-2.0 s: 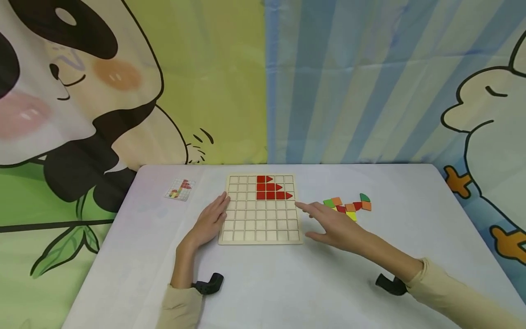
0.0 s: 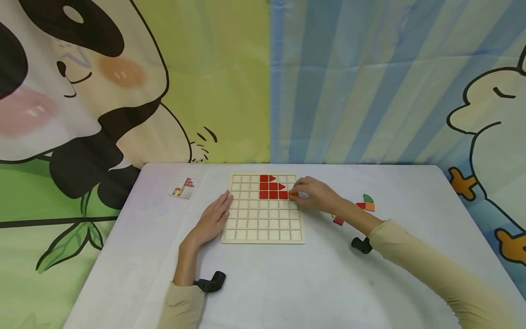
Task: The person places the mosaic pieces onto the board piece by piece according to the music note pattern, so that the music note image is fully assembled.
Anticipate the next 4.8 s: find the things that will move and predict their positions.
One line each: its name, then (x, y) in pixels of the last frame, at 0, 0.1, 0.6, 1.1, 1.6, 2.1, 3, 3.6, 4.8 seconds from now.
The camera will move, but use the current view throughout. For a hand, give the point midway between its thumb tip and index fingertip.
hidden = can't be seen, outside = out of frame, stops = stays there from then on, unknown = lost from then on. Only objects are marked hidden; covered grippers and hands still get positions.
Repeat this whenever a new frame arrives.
orange square mosaic piece: (293, 195) (281, 193) (262, 202) stops
green square mosaic piece: (331, 204) (331, 204) (331, 204) (331, 204) (331, 204) (331, 204) (281, 210) (262, 212) (262, 213)
right hand: (291, 199) (279, 203) (259, 208) (264, 217) (327, 214) (336, 209) (280, 215) (259, 218) (330, 213)

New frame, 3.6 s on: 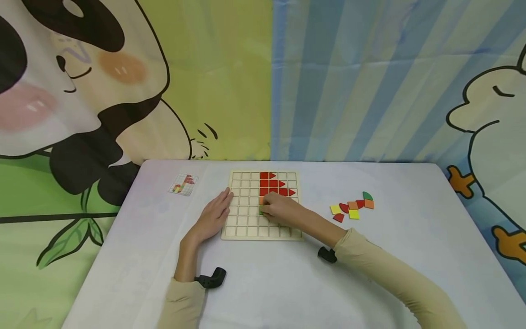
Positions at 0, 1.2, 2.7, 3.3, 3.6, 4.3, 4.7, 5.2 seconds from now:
orange square mosaic piece: (353, 206) hidden (266, 221) stops
right hand: (260, 215) (330, 211) (266, 226) (260, 225) (261, 225) (322, 237) (352, 225) (364, 218)

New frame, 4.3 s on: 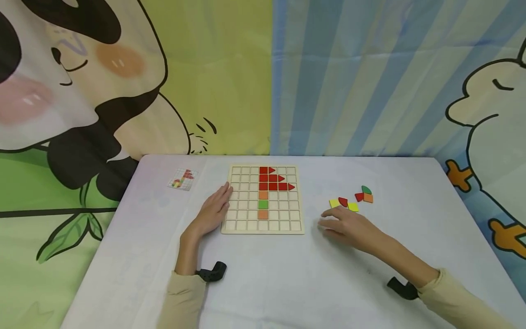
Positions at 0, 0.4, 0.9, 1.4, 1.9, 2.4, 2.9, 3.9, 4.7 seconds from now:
red quarter-circle mosaic piece: (359, 196) (359, 196) (359, 196) (359, 196) (358, 196) (355, 196) (284, 219) (261, 226) (263, 225)
right hand: (321, 231) (351, 220) (363, 212) (366, 209) (361, 206) (357, 201) (284, 223) (260, 232) (322, 235)

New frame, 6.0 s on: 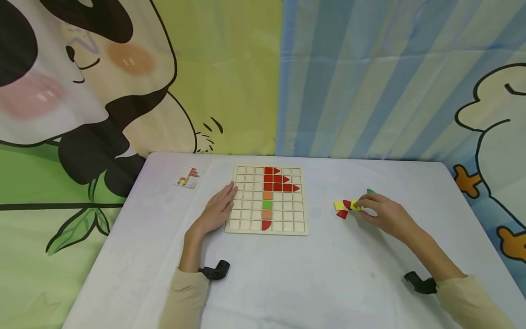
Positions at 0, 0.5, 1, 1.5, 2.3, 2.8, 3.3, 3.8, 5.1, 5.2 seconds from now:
yellow square mosaic piece: (356, 207) (280, 220) (256, 223) stops
yellow square mosaic piece: (339, 206) (339, 206) (339, 206) (339, 206) (339, 206) (338, 201) (336, 200) (312, 202) (255, 215) (255, 214)
right hand: (355, 214) (279, 230) (256, 229) (255, 231) (341, 217) (343, 212) (341, 209) (313, 208) (255, 221) (255, 221)

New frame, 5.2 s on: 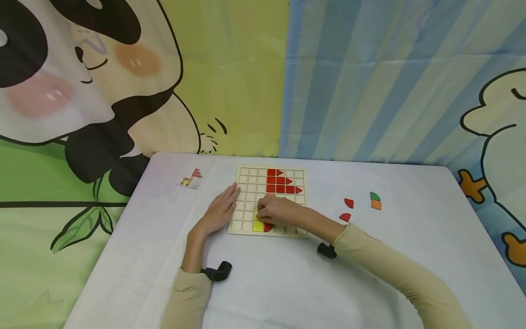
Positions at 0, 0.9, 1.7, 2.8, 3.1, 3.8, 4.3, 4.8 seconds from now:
red quarter-circle mosaic piece: (345, 217) hidden (343, 220) (265, 208) (259, 206) stops
right hand: (257, 223) (334, 229) (341, 226) (260, 214) (256, 211) (261, 222) (292, 243) (319, 231)

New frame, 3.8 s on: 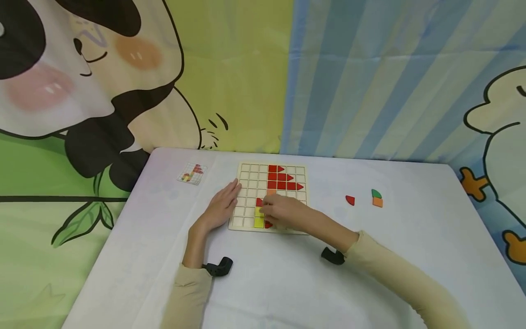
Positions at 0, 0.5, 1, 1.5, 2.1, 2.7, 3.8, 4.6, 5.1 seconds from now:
green quarter-circle mosaic piece: (376, 194) (376, 194) (376, 194) (376, 194) (375, 190) (373, 185) (321, 192) (249, 222) (249, 223)
right hand: (262, 219) (293, 240) (320, 229) (368, 213) (374, 194) (371, 188) (320, 196) (244, 225) (251, 225)

